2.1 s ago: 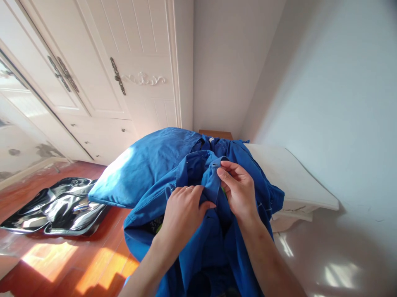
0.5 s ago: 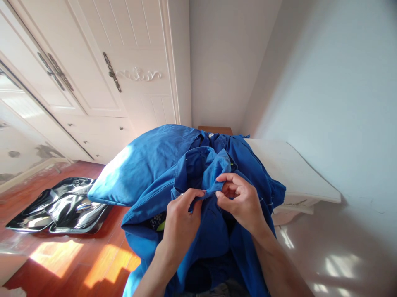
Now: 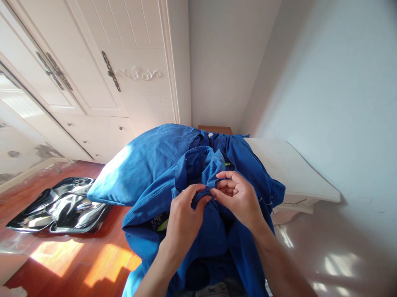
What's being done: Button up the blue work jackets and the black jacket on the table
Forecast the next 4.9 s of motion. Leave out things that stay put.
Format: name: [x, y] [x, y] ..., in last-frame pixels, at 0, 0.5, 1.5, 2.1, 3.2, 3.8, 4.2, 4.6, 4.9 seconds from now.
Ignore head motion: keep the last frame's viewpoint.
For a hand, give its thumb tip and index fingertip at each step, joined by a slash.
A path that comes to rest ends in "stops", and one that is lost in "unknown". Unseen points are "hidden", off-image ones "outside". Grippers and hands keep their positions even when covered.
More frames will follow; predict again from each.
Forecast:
left hand: [207, 194]/[207, 188] [205, 196]/[210, 183] [202, 195]/[205, 196] [202, 190]/[199, 189] [210, 190]/[200, 186] [208, 190]/[199, 185] [209, 190]/[198, 189] [207, 189]/[195, 182] [206, 188]/[198, 180]
right hand: [211, 192]/[216, 179] [214, 190]/[204, 176] [214, 192]/[209, 182] [211, 188]/[210, 175] [211, 183]/[210, 175] [207, 182]/[208, 170] [206, 179]/[209, 171] [206, 190]/[210, 172] [207, 190]/[209, 172]

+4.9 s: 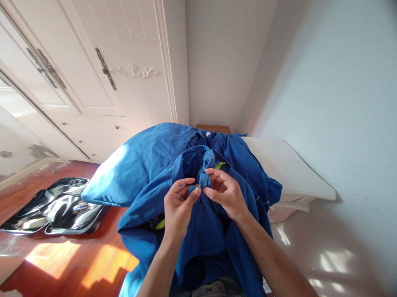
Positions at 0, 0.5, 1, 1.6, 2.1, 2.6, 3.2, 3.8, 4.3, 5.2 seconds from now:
blue work jacket: [203, 219] [203, 219] [201, 219] [203, 217] [199, 220] [195, 223] [196, 222] [197, 221] stops
left hand: [202, 188]/[194, 180] [201, 188]/[198, 185] [167, 188]/[161, 187] [211, 221]/[204, 202] [193, 208]/[199, 207] [191, 210]/[195, 205] [200, 207]/[198, 203] [201, 203]/[196, 200] [203, 202]/[199, 197] [207, 202]/[201, 197]
right hand: [203, 190]/[206, 171] [204, 186]/[205, 172] [223, 165]/[225, 159] [207, 165]/[212, 162] [211, 197]/[212, 193] [203, 208]/[201, 212] [215, 193]/[213, 199] [210, 207]/[207, 208] [214, 201]/[213, 212] [213, 207]/[215, 215]

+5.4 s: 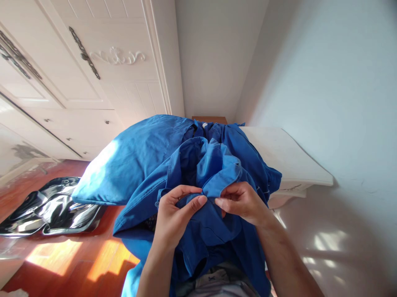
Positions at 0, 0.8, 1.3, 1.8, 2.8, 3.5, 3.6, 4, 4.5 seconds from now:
blue work jacket: [200, 216] [208, 220] [209, 220] [206, 218] [209, 219] [202, 214] stops
left hand: [207, 195]/[201, 193] [210, 202]/[201, 196] [208, 203]/[199, 199] [210, 200]/[197, 196] [206, 198]/[197, 195] [202, 194]/[187, 194] [200, 194]/[185, 194] stops
right hand: [213, 202]/[213, 206] [213, 196]/[215, 204] [214, 196]/[213, 202] [208, 194]/[208, 199] [204, 196]/[206, 199] [205, 185]/[205, 193] [205, 188]/[205, 195] [203, 206]/[204, 204] [211, 191]/[215, 196]

